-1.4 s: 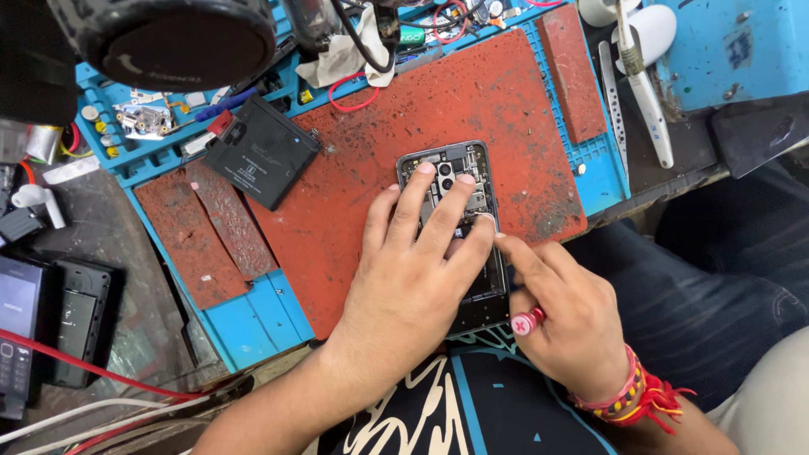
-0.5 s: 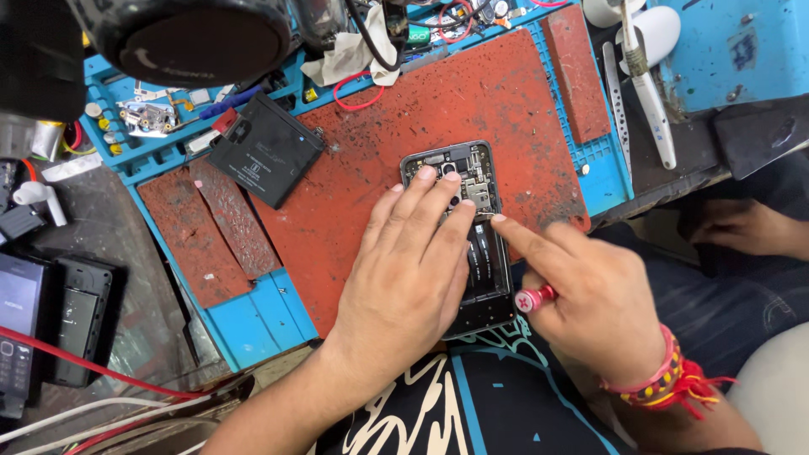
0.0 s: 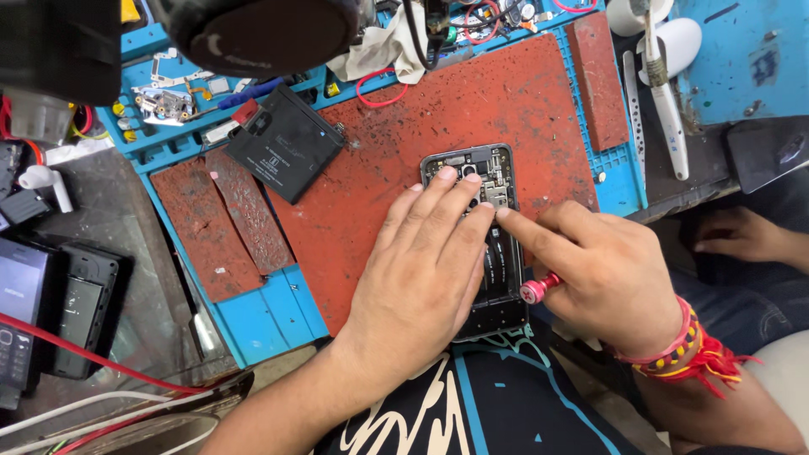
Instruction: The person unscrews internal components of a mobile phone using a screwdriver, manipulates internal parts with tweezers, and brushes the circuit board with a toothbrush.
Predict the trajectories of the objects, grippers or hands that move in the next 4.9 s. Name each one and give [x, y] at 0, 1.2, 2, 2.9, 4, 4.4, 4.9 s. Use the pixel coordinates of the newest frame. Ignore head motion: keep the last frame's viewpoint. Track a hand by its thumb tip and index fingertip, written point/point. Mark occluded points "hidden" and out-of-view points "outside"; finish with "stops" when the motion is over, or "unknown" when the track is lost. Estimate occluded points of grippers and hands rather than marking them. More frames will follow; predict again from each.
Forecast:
red precision screwdriver: [546, 284] [633, 305] [546, 294] [536, 279] [538, 273] [529, 275] [662, 262]
left hand: [480, 255]/[484, 203] [498, 238]/[503, 211] [496, 235]/[490, 202] [501, 228]/[487, 198] [466, 249]/[477, 208] [465, 247]/[476, 207] [478, 246]/[485, 203]
right hand: [538, 264]/[502, 215] [637, 289]/[587, 267] [534, 247]/[515, 219] [521, 248]/[514, 217] [529, 258]/[499, 216] [527, 265]/[497, 215] [630, 233]/[601, 218]

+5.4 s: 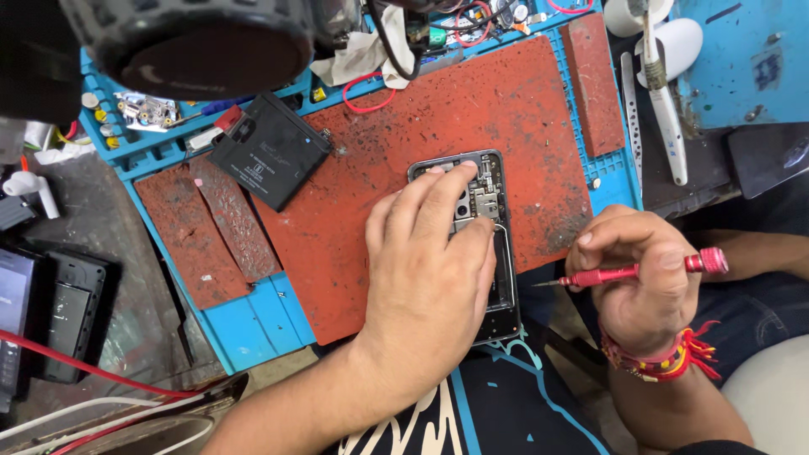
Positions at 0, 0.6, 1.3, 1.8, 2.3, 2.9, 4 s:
red precision screwdriver: [635, 272] [625, 268] [595, 293] [560, 308] [557, 312] [550, 290] [554, 276]
left hand: [491, 248]/[485, 224] [487, 242]/[479, 215] [487, 240]/[476, 214] [489, 237]/[478, 211] [490, 233]/[483, 205] [492, 240]/[482, 210] [463, 261]/[472, 226]
right hand: [679, 253]/[591, 249] [669, 265]/[589, 253] [566, 287]/[562, 262] [529, 296]/[509, 285] [533, 301]/[510, 291] [521, 277]/[510, 243] [530, 269]/[501, 230]

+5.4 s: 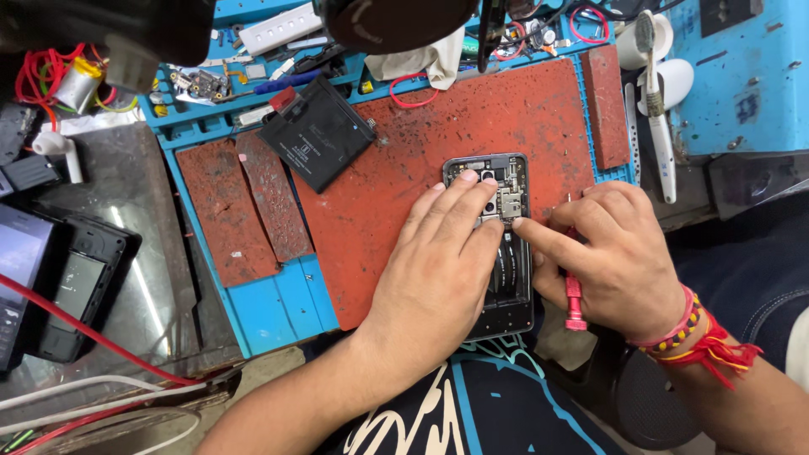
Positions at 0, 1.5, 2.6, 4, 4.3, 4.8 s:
red precision screwdriver: [573, 276] [566, 287] [570, 296] [564, 284] [566, 280] [570, 276]
left hand: [483, 262]/[494, 219] [482, 256]/[494, 220] [483, 261]/[495, 224] [482, 258]/[492, 224] [481, 258]/[492, 229] [519, 309]/[500, 226]
right hand: [548, 254]/[521, 228] [543, 258]/[514, 225] [545, 260]/[514, 223] [537, 248]/[513, 225] [539, 250]/[511, 222] [531, 252]/[514, 225]

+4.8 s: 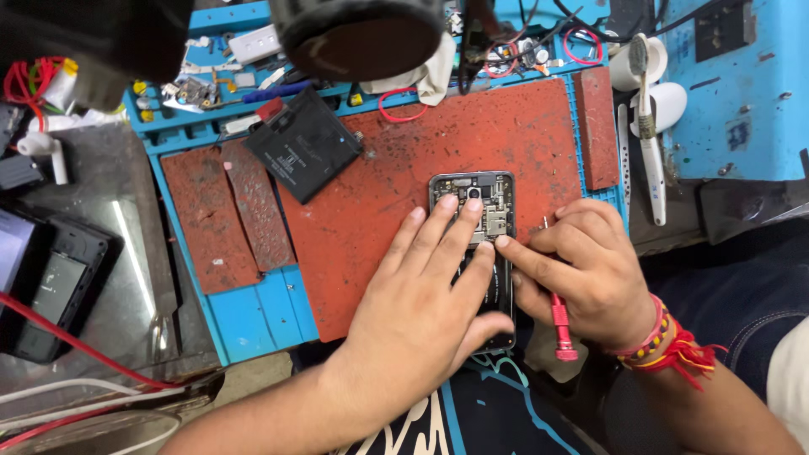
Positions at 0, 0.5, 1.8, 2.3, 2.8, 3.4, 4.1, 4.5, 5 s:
opened smartphone: [473, 260] [477, 265] [433, 241] [425, 236] [419, 238] stops
red precision screwdriver: [557, 297] [610, 296] [598, 302] [589, 314] [557, 301] [534, 328] [472, 295] [513, 304] [503, 320]
left hand: [505, 331]/[488, 247] [503, 333]/[489, 253] [415, 325]/[443, 272] [419, 324]/[454, 264] [418, 328]/[454, 264] [416, 321]/[446, 277] [420, 318]/[445, 280] [414, 325]/[446, 270] [415, 326]/[448, 264]
right hand: [520, 271]/[503, 245] [561, 266]/[547, 243] [545, 251]/[540, 242] [538, 275]/[539, 268] [499, 294]/[518, 288] [493, 272]/[476, 248] [452, 286]/[455, 253] [478, 265]/[468, 242] [475, 281]/[456, 257]

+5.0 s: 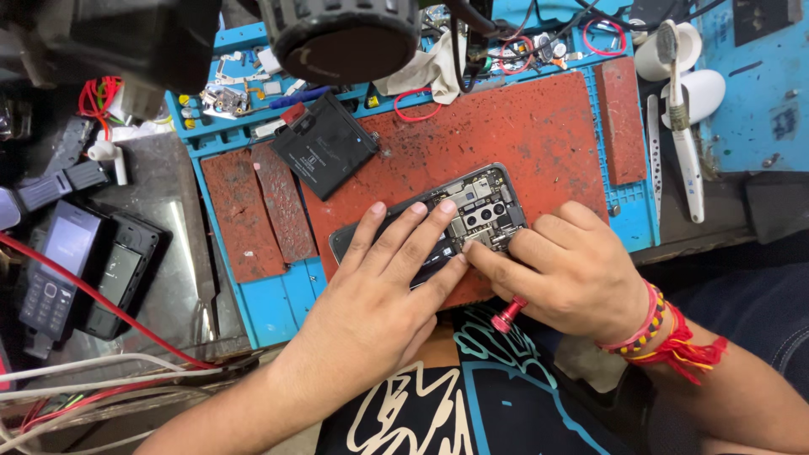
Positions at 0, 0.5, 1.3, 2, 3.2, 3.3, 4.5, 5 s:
opened smartphone: [429, 233] [430, 232] [444, 224] [442, 225] [449, 226] [451, 225] [447, 229] [444, 228]
red precision screwdriver: [514, 308] [524, 290] [618, 180] stops
metal tweezers: [655, 154] [655, 154] [655, 154] [753, 320] [550, 309] [552, 309] [549, 330] [541, 328]
left hand: [431, 315]/[462, 255] [432, 315]/[464, 260] [430, 296]/[462, 262] [424, 294]/[460, 257] [454, 269]/[466, 223] [465, 262]/[474, 218] [437, 303]/[460, 266] [437, 297]/[454, 268]
right hand: [490, 273]/[470, 248] [504, 260]/[508, 229] [675, 178]/[696, 162] [672, 265]/[708, 274] [499, 280]/[529, 288] [501, 281]/[531, 289] [496, 300]/[516, 306] [488, 296]/[509, 301]

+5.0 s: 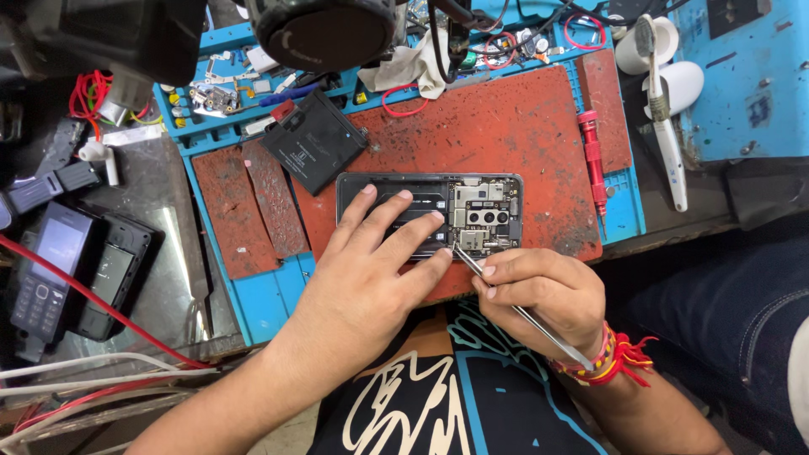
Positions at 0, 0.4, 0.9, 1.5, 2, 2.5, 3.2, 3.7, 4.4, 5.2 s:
metal tweezers: [525, 311] [526, 304] [523, 299] [521, 296] [520, 301] [524, 295] [655, 295] [555, 294] [728, 204] hidden
left hand: [423, 284]/[440, 255] [423, 283]/[442, 254] [424, 285]/[446, 245] [426, 290]/[448, 242] [425, 285]/[449, 243] [430, 285]/[451, 241] [420, 283]/[458, 237] [418, 300]/[439, 253] [401, 266]/[388, 186] [493, 313]/[496, 224]
right hand: [475, 284]/[494, 286] [477, 277]/[495, 277] [476, 273]/[495, 275] [475, 272]/[494, 273] [473, 271]/[494, 275] [476, 267]/[496, 269] [624, 234]/[628, 232] [499, 282]/[500, 248] [696, 181]/[702, 156] [619, 162]/[632, 146]

